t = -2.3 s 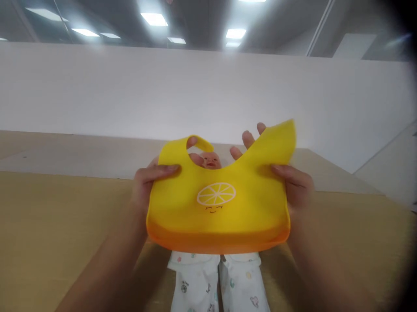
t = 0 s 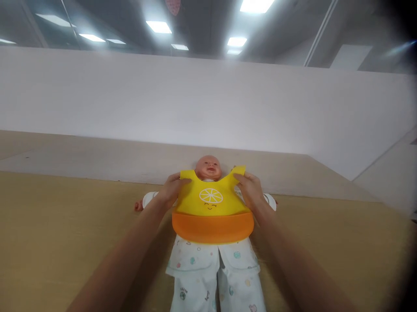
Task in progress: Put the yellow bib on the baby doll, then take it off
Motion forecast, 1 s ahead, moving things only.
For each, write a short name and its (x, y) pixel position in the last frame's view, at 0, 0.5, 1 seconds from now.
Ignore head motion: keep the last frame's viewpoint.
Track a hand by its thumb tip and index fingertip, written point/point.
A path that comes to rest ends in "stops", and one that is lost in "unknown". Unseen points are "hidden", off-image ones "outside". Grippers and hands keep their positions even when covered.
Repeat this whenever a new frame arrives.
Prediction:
left hand: (192, 181)/(194, 179) (193, 171)/(191, 173) (192, 170)/(193, 174)
right hand: (233, 175)/(233, 174) (228, 168)/(231, 169) (224, 170)/(223, 171)

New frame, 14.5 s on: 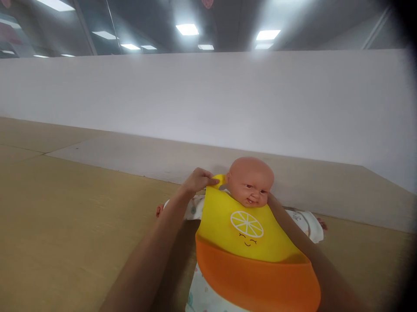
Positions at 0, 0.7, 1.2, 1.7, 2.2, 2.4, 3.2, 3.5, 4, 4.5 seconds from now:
yellow bib with orange pocket: (248, 242) (249, 242) (245, 240) (240, 237) (237, 232) (237, 232) (236, 231) (234, 231) (237, 237) (232, 235)
baby doll in white pajamas: hidden hidden (240, 254) (237, 250) (235, 245) stops
left hand: (219, 182)/(215, 186) (223, 184)/(221, 184) (221, 182)/(223, 182) (219, 180)/(221, 180) (216, 182)/(217, 184) (215, 184)/(216, 186) (213, 187)/(215, 189) (211, 184)/(214, 184) (198, 210)/(202, 208) (193, 214)/(198, 214)

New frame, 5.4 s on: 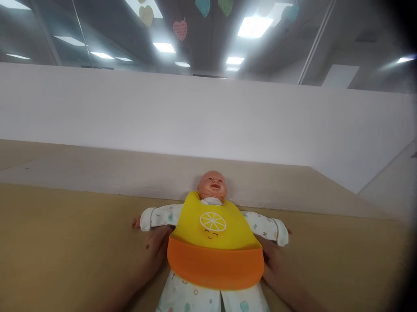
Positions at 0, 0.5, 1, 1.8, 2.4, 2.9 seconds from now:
left hand: (170, 235)/(176, 239) (171, 239)/(177, 231) (170, 236)/(174, 231) (173, 242)/(176, 236) (175, 245)/(177, 257) (175, 251)/(185, 248)
right hand: (252, 250)/(241, 242) (257, 243)/(251, 239) (256, 241)/(253, 242) (255, 253)/(249, 249) (254, 254)/(248, 252) (253, 252)/(253, 255)

